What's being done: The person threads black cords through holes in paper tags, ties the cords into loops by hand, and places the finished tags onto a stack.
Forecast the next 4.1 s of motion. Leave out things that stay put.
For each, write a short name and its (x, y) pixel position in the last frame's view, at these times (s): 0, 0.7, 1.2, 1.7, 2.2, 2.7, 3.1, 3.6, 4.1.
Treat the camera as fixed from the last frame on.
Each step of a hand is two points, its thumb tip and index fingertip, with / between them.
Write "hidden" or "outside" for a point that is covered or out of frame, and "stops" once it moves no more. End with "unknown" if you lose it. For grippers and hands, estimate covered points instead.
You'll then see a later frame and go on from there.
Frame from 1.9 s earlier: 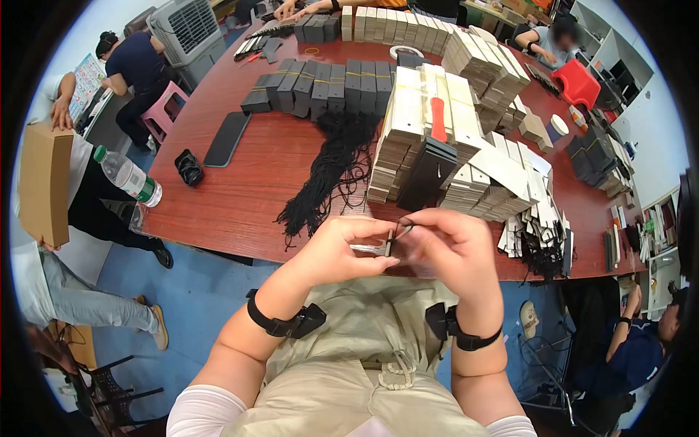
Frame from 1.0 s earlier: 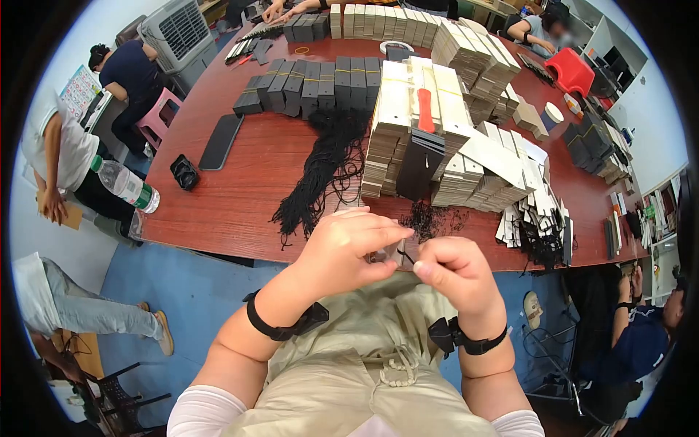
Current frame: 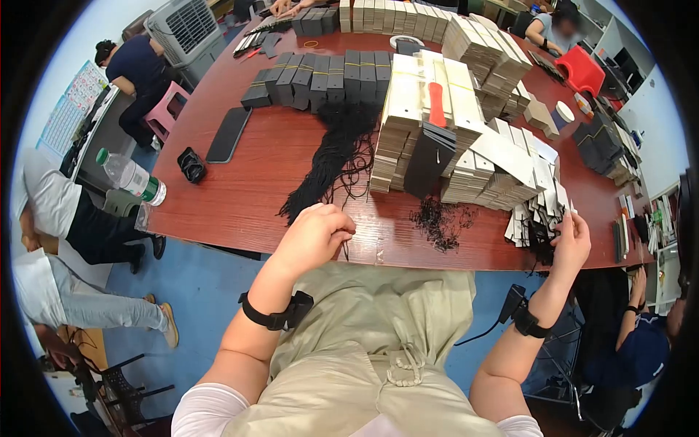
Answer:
black cord: (345, 243) (367, 226) (394, 244) (393, 236) (373, 245) (360, 227) (385, 232) (394, 232) (397, 232)
left hand: (348, 236)/(349, 230) (369, 247)/(362, 242) (385, 271)/(389, 261) (344, 238)/(362, 225) (371, 224)/(387, 222) (358, 205)/(364, 195) (382, 219)/(382, 199) (389, 232)/(392, 210) (392, 235)/(395, 218)
right hand: (568, 213)/(565, 216) (406, 249)/(408, 242) (425, 224)/(411, 218) (449, 224)/(442, 220) (397, 258)/(397, 239) (377, 257)/(383, 240) (387, 240)/(392, 228) (400, 237)/(398, 229) (402, 238)/(400, 232)

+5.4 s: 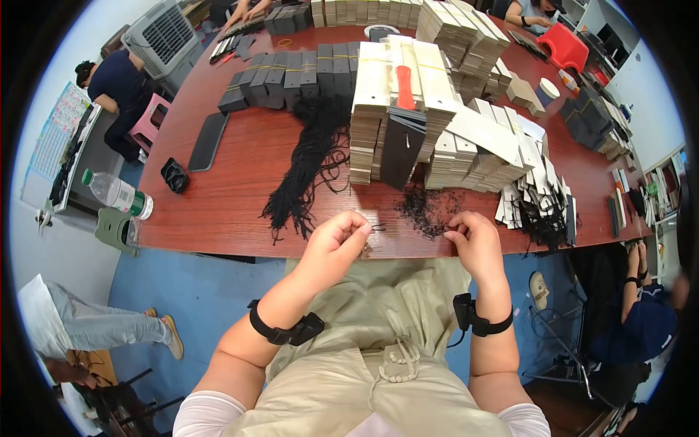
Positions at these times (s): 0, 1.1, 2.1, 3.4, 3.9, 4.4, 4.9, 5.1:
black cord: (376, 227) (380, 227) (382, 224) (376, 256) (394, 230) stops
left hand: (369, 230)/(369, 232) (372, 232)/(372, 233) (375, 226)/(380, 229) (363, 251)/(361, 250) (384, 239)/(383, 236) (381, 242)/(382, 243) stops
right hand: (450, 236)/(456, 225) (455, 225)/(459, 221) (388, 230)/(388, 217) (388, 253)/(390, 246) (388, 244)/(394, 237) (386, 249)/(389, 241) (395, 246)/(397, 238) (394, 248)/(395, 240)

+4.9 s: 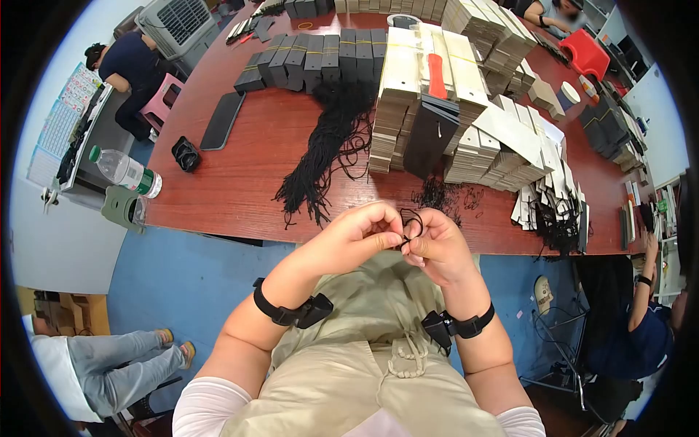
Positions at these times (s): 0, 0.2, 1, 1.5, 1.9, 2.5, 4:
black cord: (411, 223) (411, 224) (408, 222) (409, 224) (415, 220) (415, 222) (394, 239)
right hand: (414, 239)/(416, 231) (413, 240)/(414, 232) (404, 239)/(405, 231) (411, 229)/(419, 226) (415, 228)/(423, 224) (408, 232)/(418, 229) (406, 243)/(402, 239)

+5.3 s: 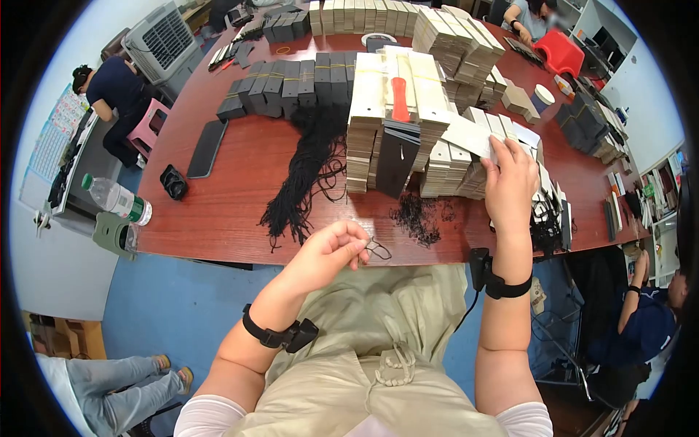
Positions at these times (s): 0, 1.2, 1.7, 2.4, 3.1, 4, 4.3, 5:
black cord: (377, 249) (379, 215) (362, 215) (377, 184) (373, 196) (363, 210) (375, 197) (386, 217)
beige paper tag: (470, 137) (418, 186) (413, 179) (395, 169) (412, 178) (393, 191) (351, 207) (337, 219)
left hand: (362, 243)/(368, 242) (349, 256)/(387, 204) (342, 243)/(382, 202) (340, 226)/(370, 196) (343, 226)/(355, 220) (335, 237)/(350, 232) (340, 243)/(352, 238) (324, 232)/(329, 224)
right hand: (491, 161)/(496, 142) (412, 211)/(443, 196) (405, 202)/(432, 185) (389, 189)/(422, 172) (409, 180)/(427, 182) (403, 211)/(415, 199) (393, 183)/(389, 173) (438, 208)/(413, 176)

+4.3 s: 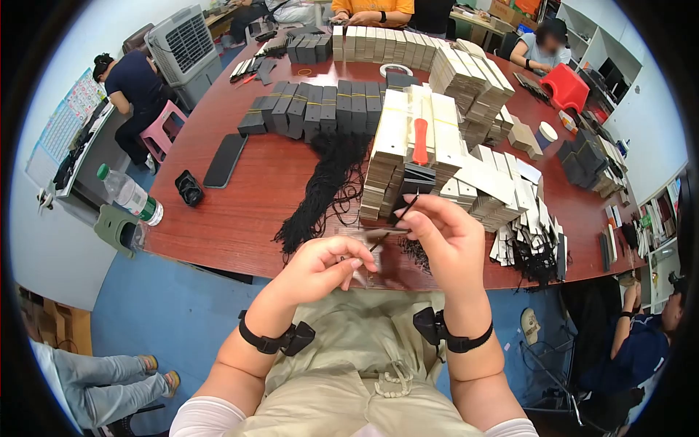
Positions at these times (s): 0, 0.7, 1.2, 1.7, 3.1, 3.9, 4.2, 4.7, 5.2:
black cord: (393, 225) (402, 243) (387, 244) (390, 251) hidden hidden hidden hidden hidden
beige paper tag: (374, 232) (360, 241) (364, 276) (370, 263) (406, 271) (527, 228) hidden hidden hidden
black cord: hidden hidden hidden hidden hidden (353, 226) (378, 250) (380, 261) (361, 269)
left hand: (356, 264)/(368, 260) (343, 252)/(349, 246) (380, 257)/(389, 245) (379, 281)/(387, 248) (396, 282)/(406, 252) (354, 229)/(348, 223) (373, 256)/(374, 250) (371, 251)/(357, 266) (350, 244)/(342, 261)
right hand: (412, 213)/(408, 204) (450, 238)/(431, 209) (377, 262)/(370, 233) (391, 251)/(389, 243) (428, 274)/(429, 276) (512, 236)/(513, 235) (401, 261)/(400, 253) (399, 265)/(397, 259) (382, 274)/(384, 267)

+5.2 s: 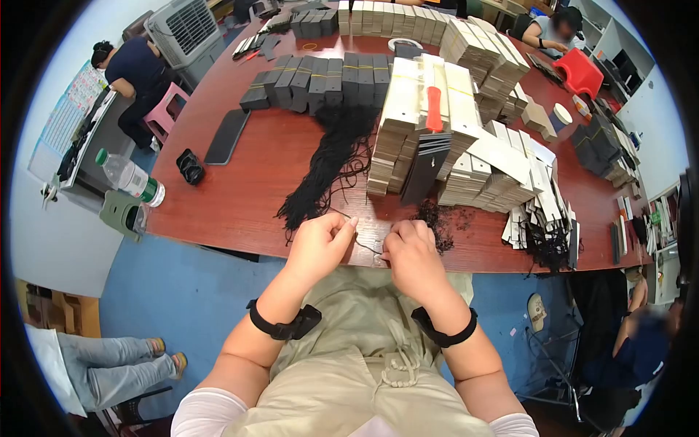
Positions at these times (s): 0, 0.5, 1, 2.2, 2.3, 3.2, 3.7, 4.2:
black cord: (367, 247) (369, 262) (382, 260) (399, 229) (388, 245) (389, 240) (389, 237) (400, 228)
left hand: (356, 221)/(347, 238) (359, 206)/(366, 203) (339, 207)/(337, 180) (387, 224)/(384, 208) (382, 229)/(380, 223) (382, 232)/(375, 231) (379, 232)/(377, 236) (392, 223)/(403, 214)
right hand: (389, 252)/(391, 245) (392, 294)/(381, 292) (423, 272)/(422, 268) (407, 234)/(401, 230) (411, 234)/(407, 229) (404, 253)/(396, 243) (398, 242)/(395, 242) (405, 235)/(398, 231)

